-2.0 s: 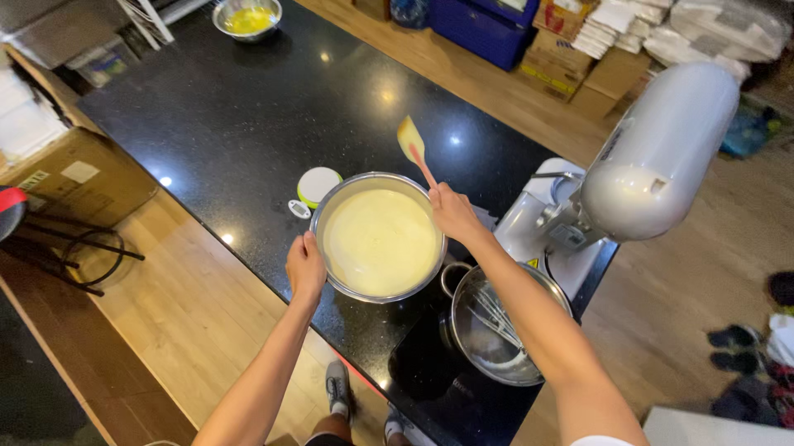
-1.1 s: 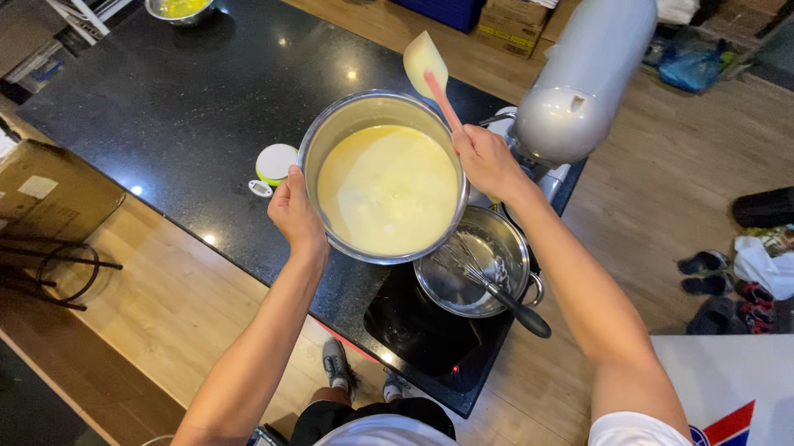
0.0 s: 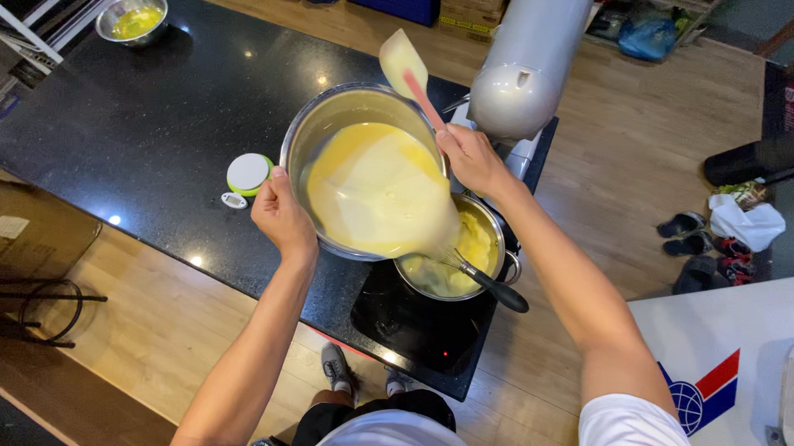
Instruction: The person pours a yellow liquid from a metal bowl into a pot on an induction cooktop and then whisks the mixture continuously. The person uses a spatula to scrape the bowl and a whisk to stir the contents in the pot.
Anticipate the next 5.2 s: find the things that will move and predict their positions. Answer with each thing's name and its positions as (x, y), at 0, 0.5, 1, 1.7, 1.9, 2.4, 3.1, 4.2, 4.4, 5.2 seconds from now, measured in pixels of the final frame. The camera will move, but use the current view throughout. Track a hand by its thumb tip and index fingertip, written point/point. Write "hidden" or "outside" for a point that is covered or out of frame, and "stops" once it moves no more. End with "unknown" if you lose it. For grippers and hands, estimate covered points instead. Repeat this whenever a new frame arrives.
large steel mixing bowl: (366, 172) (368, 172) (369, 167) (379, 168) (384, 172) (398, 192) (427, 199) (432, 201) (437, 204) (429, 205)
spatula with pink handle: (416, 88) (424, 90) (427, 86) (444, 93) (456, 98) (489, 139) (546, 161) (463, 190) (470, 174) (468, 140)
left hand: (275, 171)/(294, 200) (279, 170)/(295, 201) (281, 167)/(292, 203) (305, 171)/(310, 207) (317, 178)/(319, 212) (350, 223)/(336, 254) (392, 250)/(365, 255) (389, 197)/(372, 233) (399, 205)/(386, 238) (379, 209)/(372, 240)
right hand: (441, 133)/(447, 150) (446, 135)/(447, 153) (450, 134)/(449, 151) (458, 147)/(457, 159) (465, 155)/(463, 165) (485, 184)/(478, 188) (515, 204)/(508, 179) (503, 203)/(509, 202) (515, 188)/(526, 187) (524, 156)/(536, 155)

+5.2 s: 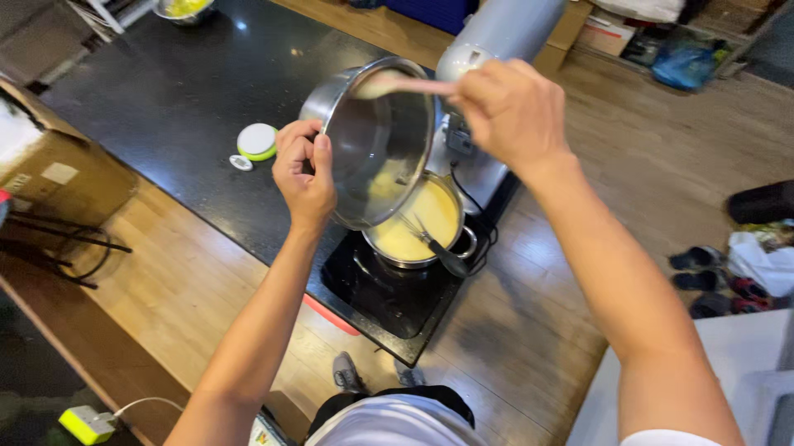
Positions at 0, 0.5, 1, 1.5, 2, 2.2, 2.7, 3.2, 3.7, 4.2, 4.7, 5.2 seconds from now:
large steel mixing bowl: (372, 142) (379, 140) (375, 143) (378, 141) (375, 132) (374, 133) (382, 136) (384, 143) (382, 140) (383, 144) (390, 140) (395, 145)
spatula with pink handle: (409, 85) (411, 72) (391, 111) (398, 117) (401, 93) (358, 116) (375, 99) (373, 105) (357, 120) (371, 108) (414, 82) (394, 141)
left hand: (325, 137)/(319, 165) (313, 133)/(319, 147) (303, 134)/(305, 156) (304, 131)/(305, 150) (288, 120)/(303, 131) (289, 122)/(305, 125) (296, 116)/(311, 122) (320, 120)/(319, 136) (317, 123)/(311, 145) (318, 126)/(312, 150) (321, 123)/(318, 145) (334, 126)/(326, 152)
right hand: (460, 105)/(471, 106) (458, 95)/(471, 92) (435, 120)/(421, 118) (437, 115)/(434, 114) (440, 103)/(443, 101) (399, 129)/(378, 115) (421, 114)/(420, 100) (402, 131)/(395, 116) (393, 131)/(395, 119) (407, 148)/(393, 125) (441, 103)/(453, 91) (420, 152)/(426, 138)

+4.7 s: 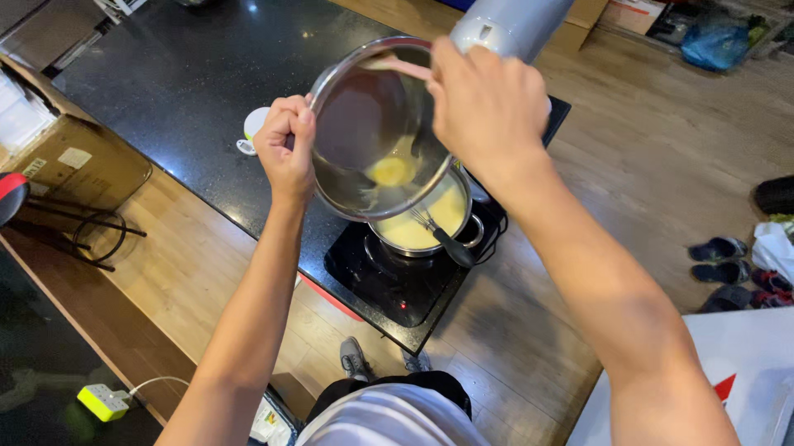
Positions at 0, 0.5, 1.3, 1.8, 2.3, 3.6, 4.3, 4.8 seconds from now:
large steel mixing bowl: (382, 129) (388, 135) (381, 143) (381, 141) (382, 146) (378, 134) (372, 137) (385, 135)
spatula with pink handle: (403, 67) (387, 131) (399, 96) (423, 107) (405, 115) (395, 148) (414, 132) (427, 163)
left hand: (311, 113)/(308, 136) (323, 116)/(317, 144) (331, 126)/(318, 154) (339, 136)/(325, 162) (339, 139)/(324, 166) (329, 130)/(313, 162) (333, 134)/(316, 166) (350, 146)/(333, 176)
right hand: (432, 89)/(445, 75) (413, 141)/(420, 126) (414, 115)/(423, 103) (436, 121)/(441, 113) (428, 129)/(434, 121) (428, 157)/(428, 153) (448, 147)/(454, 145) (451, 183)/(462, 184)

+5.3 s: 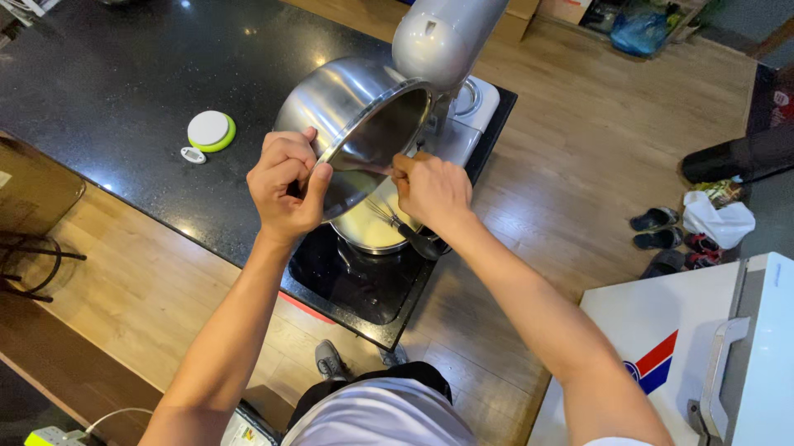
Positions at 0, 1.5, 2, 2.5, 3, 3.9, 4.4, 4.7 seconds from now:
large steel mixing bowl: (355, 133) (335, 132) (332, 135) (332, 129) (319, 137) (330, 129) (329, 127) (341, 130)
spatula with pink handle: (382, 170) (389, 181) (431, 168) (377, 206) (435, 176) (393, 141) (391, 183) (392, 150)
left hand: (329, 160)/(306, 186) (330, 166)/(305, 186) (298, 154)/(278, 181) (304, 151)/(286, 181) (256, 134)/(244, 168) (298, 144)/(286, 174) (322, 170)/(304, 193) (323, 166)/(303, 193)
right hand: (402, 178)/(400, 176) (421, 194)/(412, 187) (459, 178)/(471, 174) (421, 210)/(432, 205) (466, 195)/(478, 193) (424, 165)/(433, 160) (425, 190)/(422, 181) (415, 167)/(408, 147)

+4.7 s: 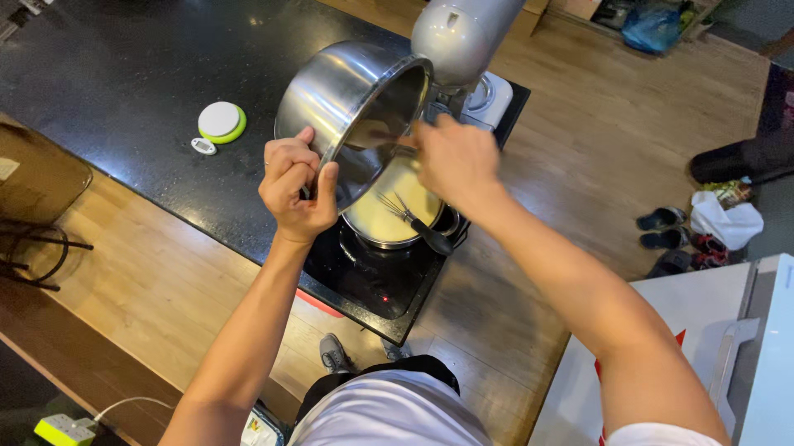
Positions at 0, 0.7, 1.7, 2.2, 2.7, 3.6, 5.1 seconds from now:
large steel mixing bowl: (355, 123) (348, 119) (339, 119) (340, 117) (335, 116) (328, 119) (297, 115)
spatula with pink handle: (403, 144) (375, 134) (402, 175) (379, 166) (354, 150) (406, 193) (438, 190)
left hand: (336, 158)/(315, 185) (335, 161)/(313, 185) (313, 154)/(299, 178) (313, 151)/(302, 173) (303, 150)/(294, 176) (289, 145)/(282, 173) (203, 130)/(232, 138)
right hand: (427, 161)/(420, 141) (404, 150)/(399, 138) (433, 172)/(438, 158) (410, 164)/(413, 151) (386, 150)/(391, 142) (448, 193)/(449, 187) (480, 204)/(491, 201)

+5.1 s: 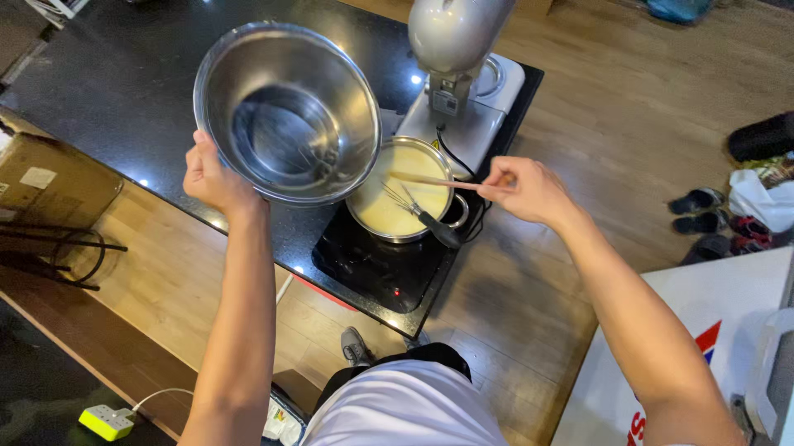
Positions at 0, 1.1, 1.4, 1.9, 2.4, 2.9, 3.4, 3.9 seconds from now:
large steel mixing bowl: (288, 114) (302, 103) (314, 110) (247, 99) (213, 137) (197, 122) (203, 92) (270, 168)
spatula with pink handle: (437, 181) (426, 191) (439, 138) (405, 190) (405, 155) (286, 149) (315, 180) (227, 169)
left hand: (195, 136)/(224, 142) (222, 112)/(242, 147) (231, 98)/(244, 139) (134, 116)/(155, 106) (113, 163)/(135, 143) (119, 119)/(133, 146) (103, 96)/(126, 97) (206, 170)/(222, 172)
right hand: (481, 194)/(492, 189) (467, 190)/(475, 183) (469, 154)/(480, 151) (456, 222)/(470, 224) (425, 219)/(437, 223) (332, 186)/(337, 184) (343, 218)/(352, 220) (250, 202)/(266, 201)

